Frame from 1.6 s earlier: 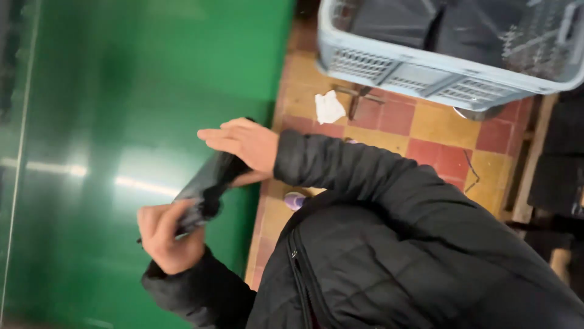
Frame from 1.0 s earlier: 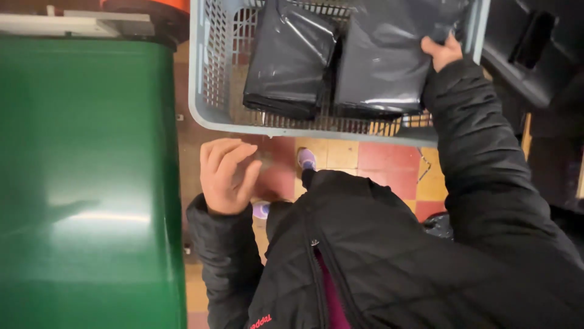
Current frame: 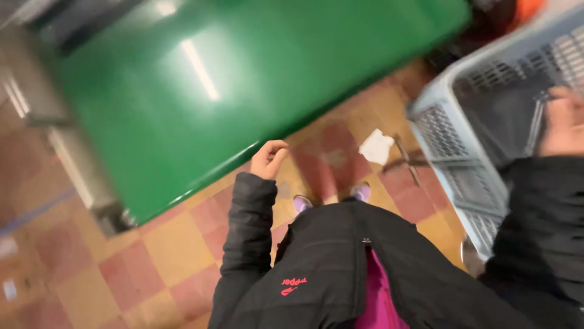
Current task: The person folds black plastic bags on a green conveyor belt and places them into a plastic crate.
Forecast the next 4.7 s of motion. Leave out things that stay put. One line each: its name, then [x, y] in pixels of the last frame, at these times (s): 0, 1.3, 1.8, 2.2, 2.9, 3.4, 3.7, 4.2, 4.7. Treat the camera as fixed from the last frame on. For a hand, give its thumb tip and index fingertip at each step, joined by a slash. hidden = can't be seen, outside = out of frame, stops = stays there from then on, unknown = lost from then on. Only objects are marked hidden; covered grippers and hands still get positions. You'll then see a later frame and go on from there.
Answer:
glossy black plastic bag: hidden outside outside [141, 1] outside outside [141, 12] [147, 22] [182, 34]
left hand: [284, 152]/[284, 146] [73, 54]/[80, 43] [109, 66]/[87, 62] [130, 110]/[125, 114] outside outside [96, 41]/[138, 34] [139, 89]/[118, 75] [192, 114]/[192, 110]
right hand: [519, 97]/[547, 81] outside [226, 50]/[234, 55] [250, 57]/[260, 61] outside outside outside [267, 47]/[249, 39] [218, 112]/[198, 97]

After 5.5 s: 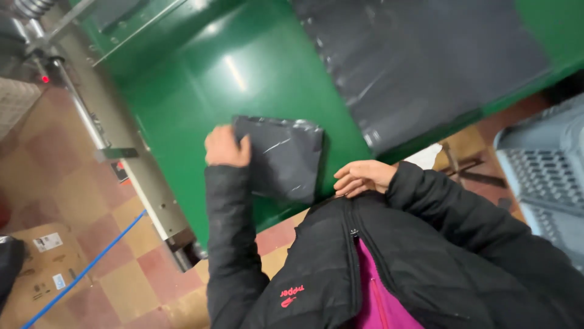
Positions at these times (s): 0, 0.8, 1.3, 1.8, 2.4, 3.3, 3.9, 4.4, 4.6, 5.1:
glossy black plastic bag: [278, 158] [240, 135] [240, 135] [240, 135] [240, 135] [240, 135] [240, 135] hidden hidden hidden
wide black plastic bag: [420, 59] [356, 23] [354, 17] [352, 34] [359, 34] [408, 45] [421, 37] [270, 114] [276, 111] [283, 152]
left hand: [252, 133]/[240, 129] [288, 34]/[282, 23] [252, 16]/[247, 18] [292, 33]/[313, 31] [311, 72]/[290, 59] [357, 20]/[355, 35] [373, 43]/[370, 37] [223, 119]/[213, 125] [233, 114]/[219, 116] [259, 143]/[255, 133]
right hand: [351, 167]/[337, 173] outside unknown

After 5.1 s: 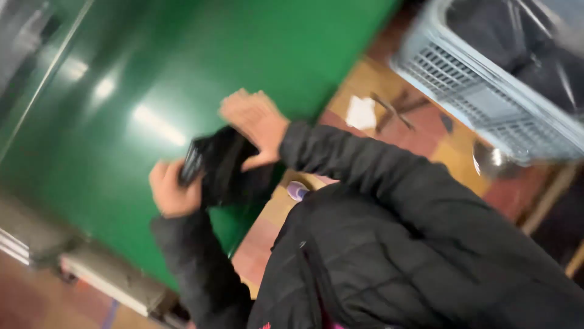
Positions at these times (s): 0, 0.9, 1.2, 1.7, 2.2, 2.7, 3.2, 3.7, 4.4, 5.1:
wide black plastic bag: [230, 166] [509, 132] [481, 127] [539, 117] hidden hidden hidden hidden hidden hidden
glossy black plastic bag: hidden hidden hidden hidden hidden [83, 113] [83, 113] [192, 247] [162, 205] [182, 170]
wide black plastic bag: hidden hidden hidden hidden hidden hidden hidden [310, 164] [350, 127] [350, 127]
left hand: [202, 168]/[191, 159] [454, 154]/[462, 142] [447, 157]/[452, 148] [423, 165]/[423, 159] [347, 191]/[341, 185] [287, 204]/[286, 199] [266, 236]/[266, 221] outside [175, 327]/outside [184, 295]/[171, 299]
right hand: [248, 165]/[232, 107] [535, 128]/[538, 120] [508, 126]/[531, 119] outside outside [397, 67]/[386, 60] [412, 55]/[394, 53] outside [260, 197]/[255, 190] [130, 59]/[135, 43]

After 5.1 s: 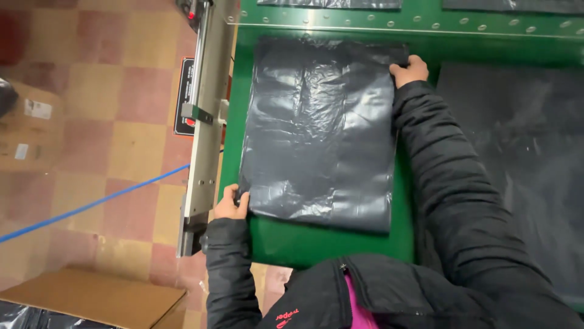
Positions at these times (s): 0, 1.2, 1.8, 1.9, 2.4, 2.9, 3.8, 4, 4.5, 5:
glossy black plastic bag: [321, 135] [309, 186] [335, 206] [339, 206] [318, 192] [259, 178] stops
wide black plastic bag: [520, 155] [520, 155] [520, 155] [520, 155] [520, 155] [444, 178] [445, 133] [466, 121] [457, 148] [454, 172]
left hand: [247, 194]/[236, 187] [224, 155]/[239, 146] [287, 275]/[289, 266] [307, 239]/[308, 235] [280, 182]/[271, 177] [354, 139]/[346, 117] [354, 91]/[344, 84] [374, 90]/[360, 77] [341, 115]/[368, 126] [388, 207]/[388, 179]
right hand: [391, 65]/[401, 61] [363, 227]/[361, 225] [307, 257]/[302, 240] [324, 261]/[316, 249] [357, 228]/[344, 225] [393, 196]/[389, 182] unknown

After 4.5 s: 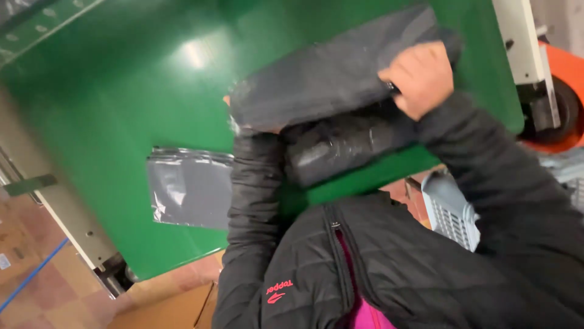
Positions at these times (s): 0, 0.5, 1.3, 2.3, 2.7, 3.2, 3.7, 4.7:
wide black plastic bag: [342, 96] [353, 112] [376, 116] [246, 195] [238, 173] [230, 186] outside [518, 284]
left hand: [226, 95]/[269, 84] [311, 182]/[294, 158] [308, 89]/[324, 112] [183, 231]/[177, 231] [195, 175]/[174, 172] [204, 166]/[181, 155] outside outside
right hand: [387, 82]/[382, 73] [402, 149]/[394, 139] [405, 163]/[400, 159] [304, 206]/[307, 183] [274, 194]/[284, 175] [242, 233]/[223, 212] outside/[378, 306] outside/[559, 321]

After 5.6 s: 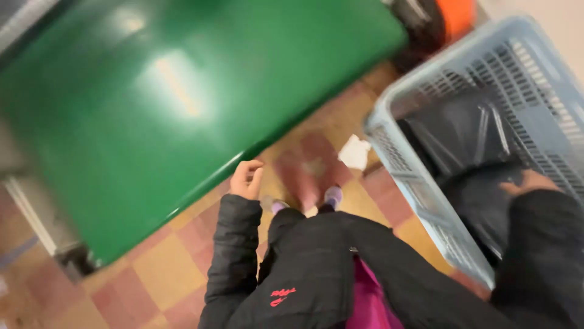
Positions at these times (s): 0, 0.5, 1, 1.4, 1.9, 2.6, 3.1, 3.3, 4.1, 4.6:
glossy black plastic bag: hidden [33, 33] [33, 33] outside outside outside outside outside [121, 9] outside
wide black plastic bag: hidden outside [288, 3] outside outside stops
left hand: [261, 169]/[260, 165] [189, 163]/[194, 161] [147, 165]/[167, 157] [58, 101]/[70, 88] outside [104, 105]/[99, 115] outside outside [68, 51]/[101, 40] [132, 97]/[117, 77]
right hand: [498, 184]/[514, 161] [312, 128]/[313, 112] [329, 81]/[329, 81] outside [190, 27]/[190, 38] [235, 44]/[241, 49] outside outside [210, 27]/[202, 21] [178, 60]/[169, 39]

